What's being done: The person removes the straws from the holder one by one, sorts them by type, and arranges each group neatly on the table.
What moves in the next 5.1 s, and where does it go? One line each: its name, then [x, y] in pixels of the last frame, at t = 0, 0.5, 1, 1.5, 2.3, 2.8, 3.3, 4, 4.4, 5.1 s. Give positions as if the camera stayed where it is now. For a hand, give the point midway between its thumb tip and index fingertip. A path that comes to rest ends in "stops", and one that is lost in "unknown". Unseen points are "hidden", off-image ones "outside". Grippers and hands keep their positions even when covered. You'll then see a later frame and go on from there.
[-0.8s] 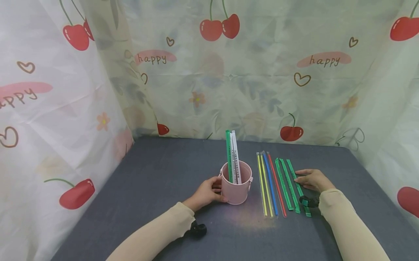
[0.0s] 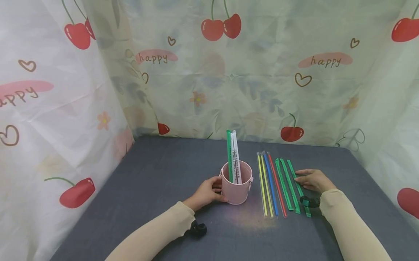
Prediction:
right hand: [293, 176] [290, 165] [272, 150] [252, 147] [233, 152] [231, 154] [229, 156] [227, 162] stops

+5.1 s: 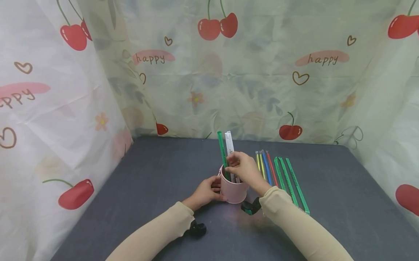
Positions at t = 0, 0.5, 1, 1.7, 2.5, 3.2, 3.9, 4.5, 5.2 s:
green wrapped straw: [225, 162] [229, 162] [231, 158] [231, 154] [236, 149] [245, 144] [268, 137] [282, 137] [291, 144]
right hand: [226, 163] [228, 161] [231, 157] [230, 156] [236, 150] [245, 142] [268, 134] [281, 135] [290, 139]

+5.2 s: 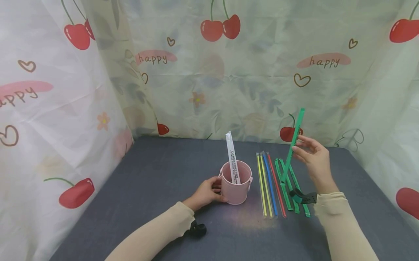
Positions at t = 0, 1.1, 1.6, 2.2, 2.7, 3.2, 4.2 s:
green wrapped straw: [293, 146] [299, 164] [304, 174] [306, 184] [304, 187] stops
right hand: [291, 141] [296, 156] [300, 167] [302, 176] [300, 179] stops

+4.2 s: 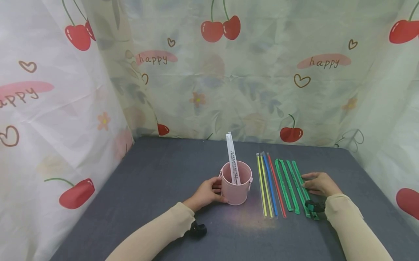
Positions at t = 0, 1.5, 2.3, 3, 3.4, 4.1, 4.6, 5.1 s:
right hand: [299, 180] [294, 168] [266, 154] [247, 148] [239, 150] [234, 156] stops

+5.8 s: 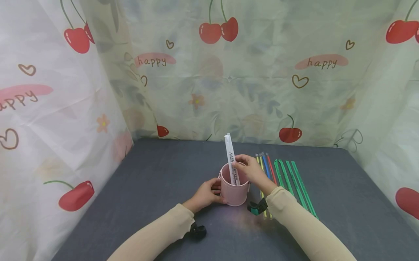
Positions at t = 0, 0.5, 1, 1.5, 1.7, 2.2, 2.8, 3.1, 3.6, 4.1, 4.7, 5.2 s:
white paper-wrapped straw: [234, 162] [235, 162] [238, 160] [241, 159] [242, 157] [246, 155] [253, 150] [257, 146] [268, 140] [276, 141] [285, 145] [293, 152]
right hand: [232, 160] [233, 160] [236, 159] [239, 157] [239, 157] [243, 152] [249, 145] [255, 141] [266, 135] [273, 133] [283, 138] [290, 145]

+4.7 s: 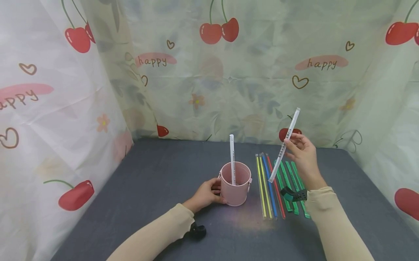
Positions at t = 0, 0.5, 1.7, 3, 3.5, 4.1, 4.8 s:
white paper-wrapped straw: [285, 145] [293, 153] [305, 163] [312, 183] [312, 187] [311, 190] [310, 191]
right hand: [283, 138] [290, 145] [300, 154] [303, 170] [304, 177] [303, 180] [302, 181]

